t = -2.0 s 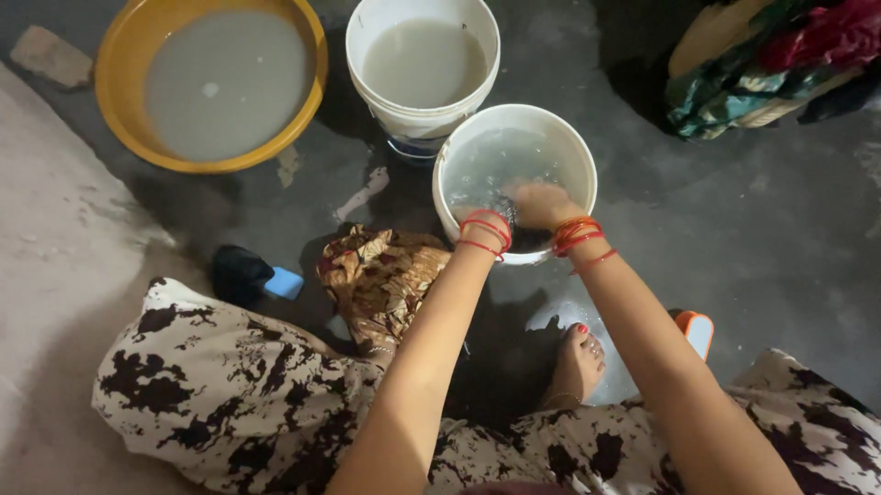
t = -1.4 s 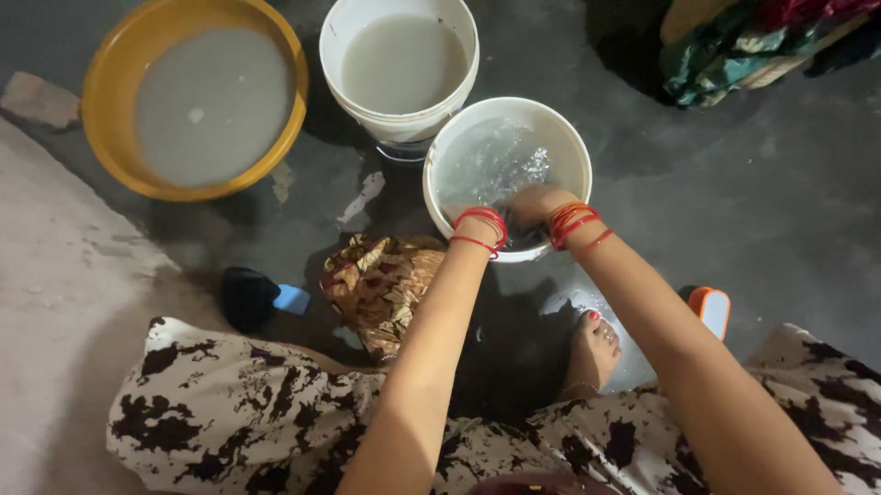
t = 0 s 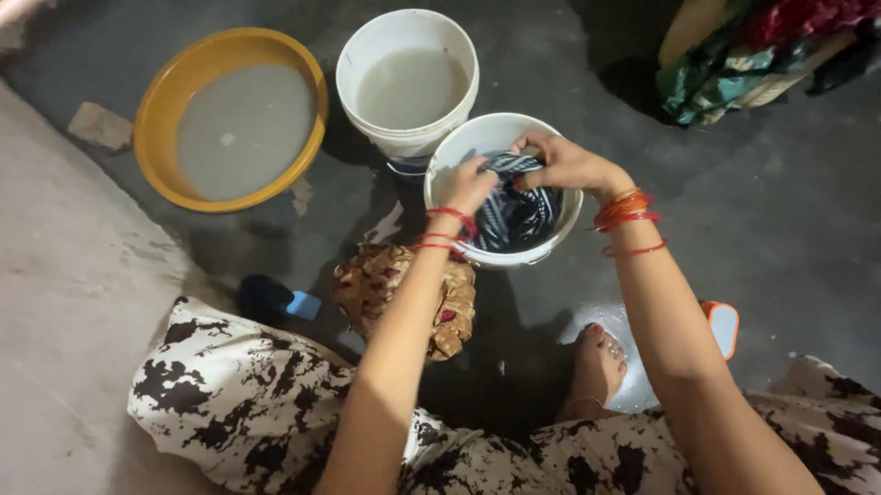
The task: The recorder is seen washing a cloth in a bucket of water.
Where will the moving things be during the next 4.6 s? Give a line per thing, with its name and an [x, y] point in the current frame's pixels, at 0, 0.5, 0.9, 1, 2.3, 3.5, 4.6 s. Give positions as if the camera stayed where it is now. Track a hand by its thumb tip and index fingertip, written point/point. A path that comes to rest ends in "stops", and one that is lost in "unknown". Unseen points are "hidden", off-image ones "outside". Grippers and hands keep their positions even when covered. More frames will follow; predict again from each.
navy cloth with white pattern: [513, 202] [479, 164] [504, 184] [513, 183] [484, 192] [496, 163] [498, 196]
left hand: [492, 177]/[489, 165] [432, 130]/[443, 107] [461, 157]/[456, 144] [470, 165]/[461, 137] [431, 135]/[439, 134] [437, 148]/[430, 124] [485, 183]/[478, 184]
right hand: [523, 187]/[512, 158] [515, 190]/[508, 155] [568, 143]/[561, 121] [563, 136]/[563, 116] [517, 140]/[525, 139] [552, 127]/[557, 54] [505, 194]/[509, 192]

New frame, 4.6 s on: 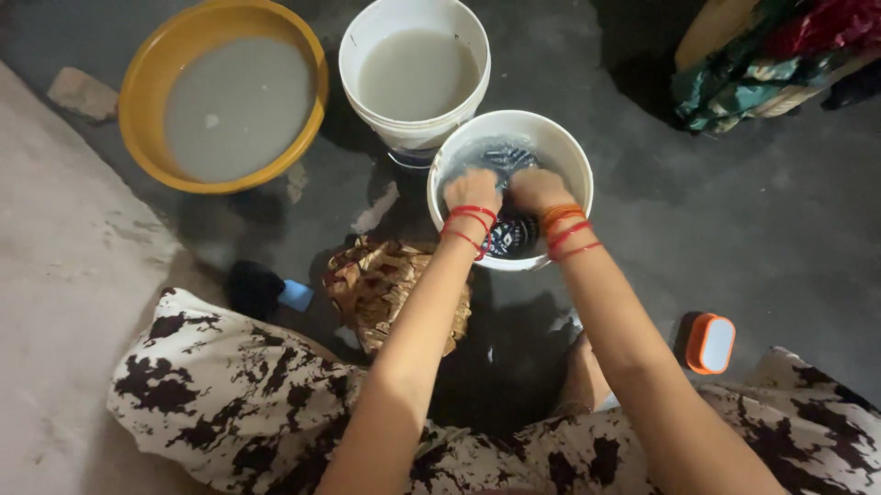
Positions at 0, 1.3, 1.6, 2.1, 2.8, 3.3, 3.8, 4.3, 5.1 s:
navy cloth with white pattern: [507, 199] [530, 199] [526, 186] [520, 206] [527, 206] [544, 190] [545, 197] [530, 206] [519, 205]
left hand: [495, 186]/[488, 186] [523, 177]/[559, 183] [499, 171]/[533, 171] [503, 170]/[537, 164] [523, 172]/[561, 172] [503, 174]/[543, 175] [499, 185]/[518, 190] [524, 178]/[561, 174] [514, 169]/[550, 165]
right hand: [514, 199]/[517, 196] [505, 173]/[525, 189] [509, 173]/[518, 194] [506, 140]/[517, 164] [523, 148]/[535, 172] [496, 175]/[510, 187] [488, 202]/[506, 213] [536, 159]/[543, 182] [517, 158]/[527, 183]

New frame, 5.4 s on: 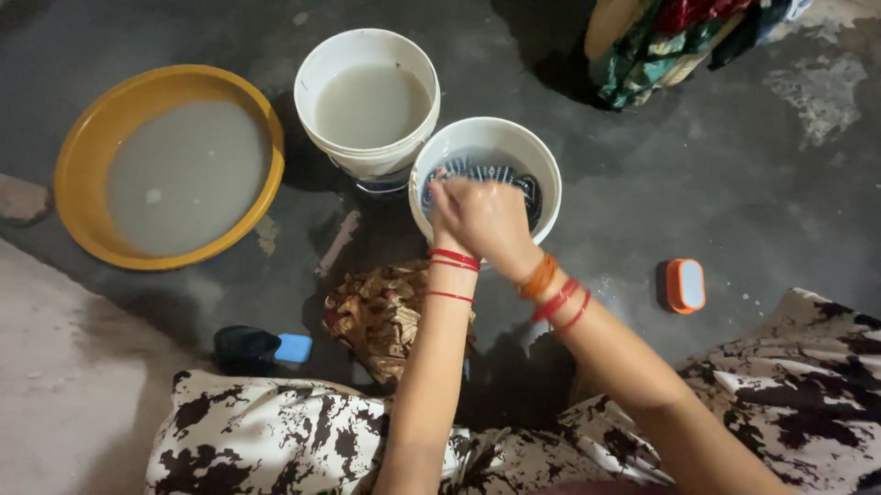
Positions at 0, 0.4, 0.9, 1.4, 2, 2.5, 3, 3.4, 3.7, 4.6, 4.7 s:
navy cloth with white pattern: [482, 186] [462, 201] [465, 201] [483, 190] [475, 188] [458, 209] [473, 185] [481, 189] [462, 192] [473, 194] [473, 192]
left hand: [441, 181]/[463, 196] [447, 168]/[479, 160] [454, 168]/[490, 164] [438, 184]/[461, 187] [420, 194]/[441, 172] [443, 176]/[473, 169] [441, 175]/[472, 168] [424, 195]/[442, 174] [449, 160]/[469, 158] [464, 222]/[465, 223] [464, 223]/[464, 224]
right hand: [430, 190]/[453, 204] [450, 161]/[470, 185] [454, 145]/[472, 166] [430, 202]/[454, 216] [415, 209]/[442, 221] [446, 159]/[461, 178] [439, 181]/[459, 197] [420, 213]/[445, 224] [465, 157]/[479, 175] [478, 177]/[469, 150] [483, 176]/[478, 163]

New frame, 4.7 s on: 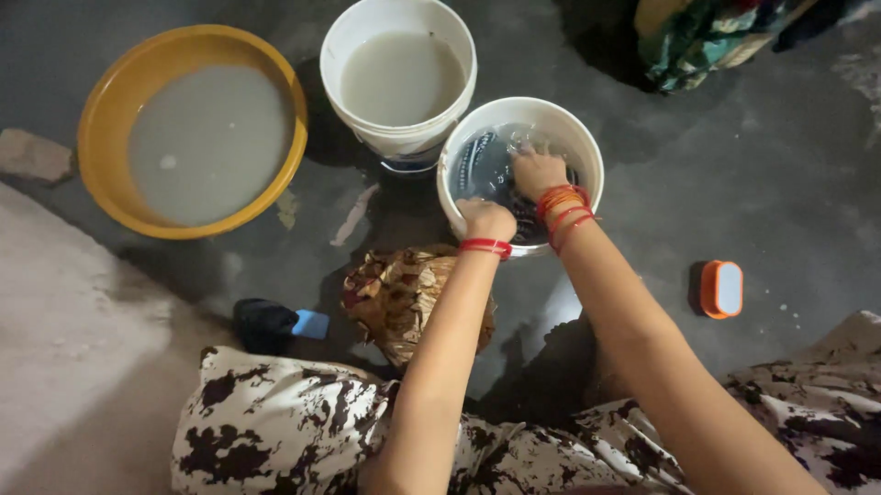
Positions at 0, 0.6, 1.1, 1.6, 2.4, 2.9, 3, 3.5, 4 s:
navy cloth with white pattern: [505, 183] [523, 181] [521, 189] [507, 191] [511, 177] [496, 192] [505, 191] [499, 189] [509, 183]
left hand: [493, 215]/[493, 215] [508, 168]/[500, 156] [499, 156]/[493, 147] [451, 162]/[478, 152] [478, 189]/[505, 188] [483, 172]/[518, 163] [478, 175]/[508, 181] [490, 166]/[520, 158] [472, 184]/[498, 193]
right hand: [517, 166]/[514, 152] [545, 123]/[535, 122] [554, 148]/[551, 144] [483, 177]/[496, 181] [452, 198]/[480, 207] [479, 162]/[495, 177] [474, 178]/[495, 193] [478, 154]/[498, 171] [457, 191]/[476, 201]

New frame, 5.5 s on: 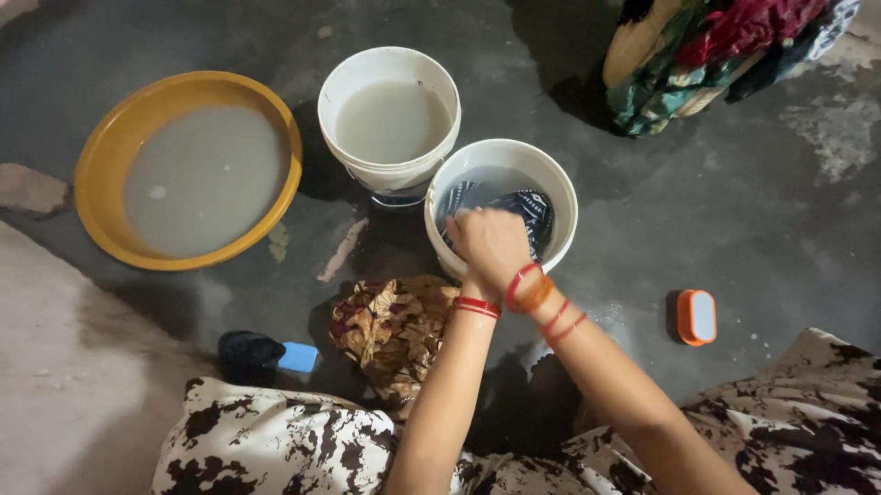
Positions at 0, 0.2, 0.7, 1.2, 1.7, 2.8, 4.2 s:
navy cloth with white pattern: [501, 217] [482, 221] [502, 214] [491, 219] [485, 220] [494, 214] [488, 218]
left hand: [450, 219]/[478, 212] [475, 205]/[500, 196] [467, 215]/[488, 216] [465, 213]/[495, 212] [477, 204]/[507, 199] [477, 203]/[499, 210] [476, 204]/[500, 205]
right hand: [449, 221]/[467, 234] [467, 189]/[483, 205] [455, 227]/[474, 236] [462, 213]/[482, 226] [476, 193]/[493, 208] [481, 206]/[493, 226] [486, 201]/[497, 218]

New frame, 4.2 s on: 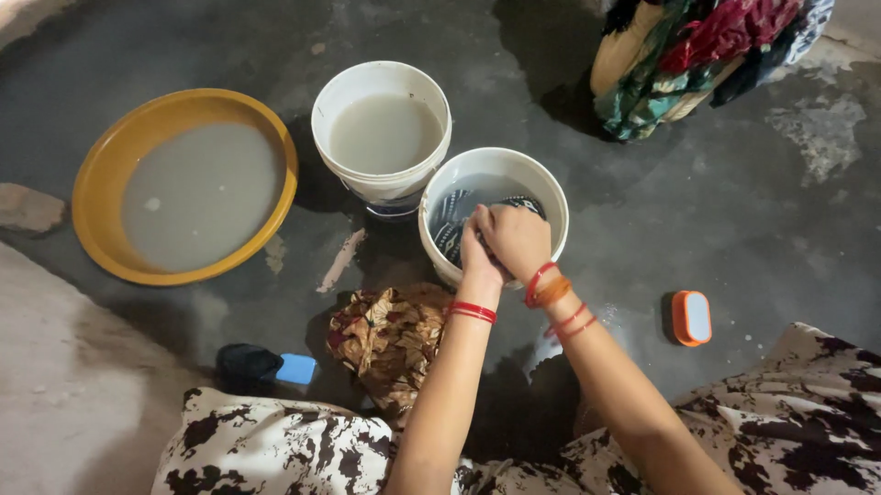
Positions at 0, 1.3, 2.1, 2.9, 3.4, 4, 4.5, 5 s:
navy cloth with white pattern: [482, 226] [484, 225] [483, 239] [486, 193] [495, 229] [505, 231] [510, 189] [489, 228]
left hand: [471, 212]/[495, 213] [458, 210]/[492, 211] [459, 227]/[480, 219] [498, 213]/[496, 216] [502, 216]/[489, 189] [501, 242]/[483, 223] [475, 199]/[464, 190] [448, 206]/[456, 198]
right hand: [478, 209]/[490, 226] [458, 208]/[474, 224] [459, 225]/[455, 196] [507, 143]/[501, 140] [501, 205]/[496, 195] [549, 213]/[541, 191] [576, 118]/[591, 100] [488, 173]/[494, 166]

